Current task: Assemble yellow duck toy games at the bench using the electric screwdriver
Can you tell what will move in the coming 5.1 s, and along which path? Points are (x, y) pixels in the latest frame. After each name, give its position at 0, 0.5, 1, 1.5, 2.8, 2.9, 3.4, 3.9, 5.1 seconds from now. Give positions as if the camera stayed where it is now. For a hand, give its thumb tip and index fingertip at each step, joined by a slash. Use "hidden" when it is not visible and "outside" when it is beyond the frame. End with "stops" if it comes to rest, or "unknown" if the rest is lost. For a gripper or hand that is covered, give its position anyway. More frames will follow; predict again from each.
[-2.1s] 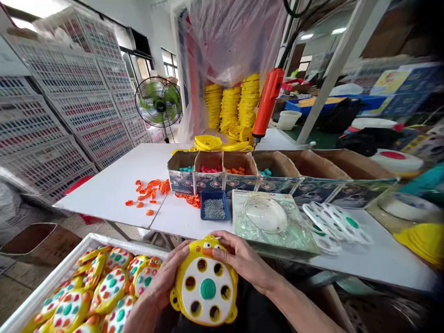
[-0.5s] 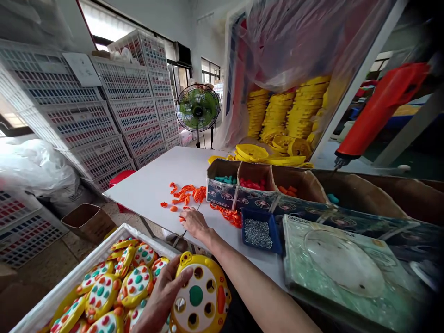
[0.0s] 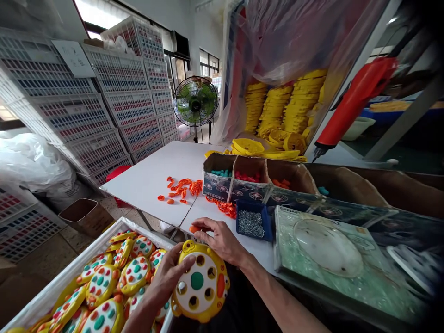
yellow duck toy shell: (199, 281) (212, 297) (212, 305) (214, 307) (220, 319) (220, 313) (205, 254) (214, 271) (193, 279)
orange duck foot piece: (194, 228) (208, 257) (211, 264) (216, 268) (222, 273) (221, 269) (179, 242) (222, 315) (219, 287)
left hand: (195, 254)/(197, 252) (213, 269)/(210, 259) (220, 279)/(215, 270) (222, 287)/(216, 272) (227, 298)/(219, 286) (227, 287)/(219, 278) (193, 242)/(185, 233) (200, 270)/(197, 250) (185, 260)/(185, 249)
right hand: (193, 232)/(189, 227) (208, 260)/(197, 254) (212, 269)/(204, 265) (219, 275)/(214, 260) (220, 283)/(218, 269) (223, 274)/(217, 251) (225, 273)/(222, 246) (231, 235)/(219, 237) (183, 208)/(177, 202)

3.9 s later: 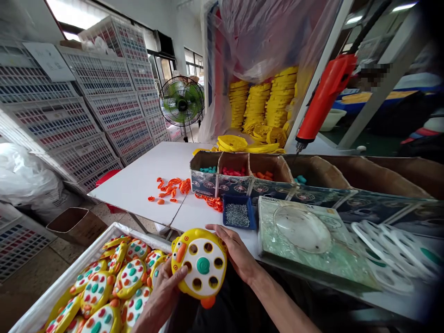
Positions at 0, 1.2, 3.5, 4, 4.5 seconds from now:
yellow duck toy shell: (201, 264) (183, 273) hidden hidden (174, 264)
orange duck foot piece: (207, 302) (207, 278) hidden hidden (195, 258)
orange duck foot piece: (152, 199) (152, 199) (151, 197) (162, 193) (168, 216)
left hand: (188, 264)/(186, 246) (173, 257)/(175, 247) unknown
right hand: (214, 228)/(205, 231) (171, 208)/(166, 203) (150, 201)/(147, 199) (155, 196)/(160, 193) (164, 218)/(168, 214)

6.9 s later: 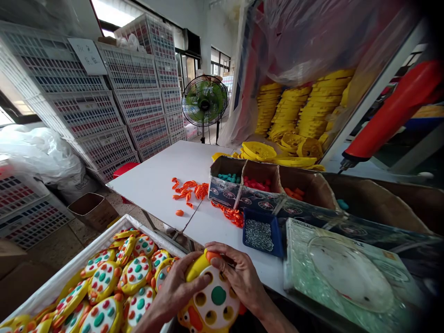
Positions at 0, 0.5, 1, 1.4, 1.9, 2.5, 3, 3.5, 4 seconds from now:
yellow duck toy shell: (212, 295) (213, 299) (214, 297) (215, 298) (215, 302) (211, 254) (271, 272) (339, 264) (340, 265)
orange duck foot piece: (242, 308) (242, 307) (245, 313) (247, 314) (245, 313) (238, 238) outside hidden hidden
orange duck foot piece: (213, 256) (216, 259) (216, 256) (217, 257) (221, 260) (195, 225) (237, 276) hidden hidden
left hand: (208, 277)/(207, 254) (212, 281)/(209, 259) (212, 276)/(210, 258) (214, 281)/(212, 257) (219, 284)/(216, 263) (194, 237)/(193, 229) (237, 273)/(236, 244) (328, 278)/(318, 266) (333, 276)/(326, 251)
right hand: (211, 258)/(207, 253) (212, 262)/(208, 248) (215, 259)/(210, 252) (216, 260)/(212, 251) (220, 263)/(213, 250) (238, 260)/(233, 241) (328, 302)/(305, 288) outside/(390, 275) outside

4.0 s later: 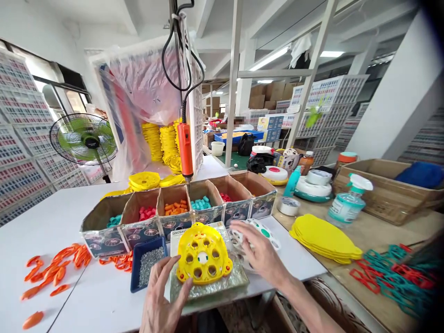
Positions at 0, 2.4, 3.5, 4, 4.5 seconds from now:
orange plastic peg: hidden (253, 185) (227, 225) (208, 238) (206, 240)
red plastic peg: hidden hidden (216, 298) (204, 298) (194, 298)
left hand: (187, 279)/(181, 260) (237, 204)/(234, 201) (221, 297)/(224, 298) unknown
right hand: (248, 239)/(231, 226) (253, 188)/(246, 184) (226, 224)/(222, 220) (212, 239)/(199, 241) (209, 242)/(201, 239)

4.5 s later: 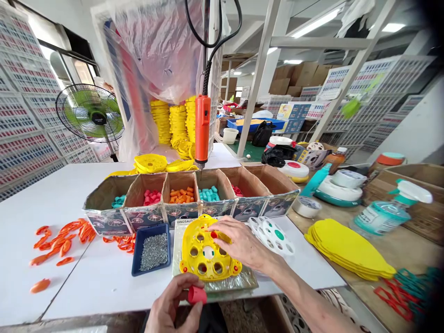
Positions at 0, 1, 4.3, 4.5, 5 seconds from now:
red plastic peg: (197, 295) (201, 264) (200, 239) stops
teal plastic peg: hidden hidden (215, 197) (208, 222) (195, 253)
orange plastic peg: hidden hidden hidden (188, 192) (167, 252)
left hand: (197, 299)/(197, 284) (194, 275)/(191, 252) unknown
right hand: (216, 237)/(208, 232) (198, 266)/(197, 257) (216, 203)/(209, 197) (210, 226)/(202, 220) (200, 257)/(186, 248)

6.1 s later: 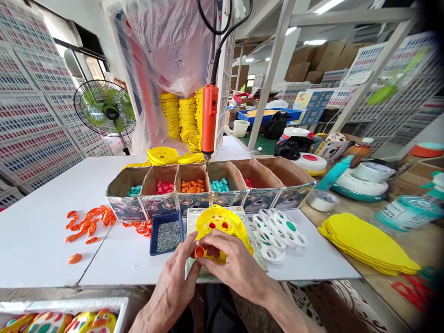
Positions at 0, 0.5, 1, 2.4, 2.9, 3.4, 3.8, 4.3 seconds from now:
orange plastic peg: (200, 252) (217, 249) stops
red plastic peg: hidden hidden hidden hidden hidden (188, 197) (246, 240) (234, 247)
teal plastic peg: hidden hidden hidden hidden (138, 190) (142, 214) (196, 293) (204, 302)
left hand: (195, 260)/(198, 234) (196, 261)/(194, 238) (204, 254)/(203, 238) unknown
right hand: (197, 263)/(195, 250) (214, 255)/(217, 248) (215, 249)/(213, 247) unknown

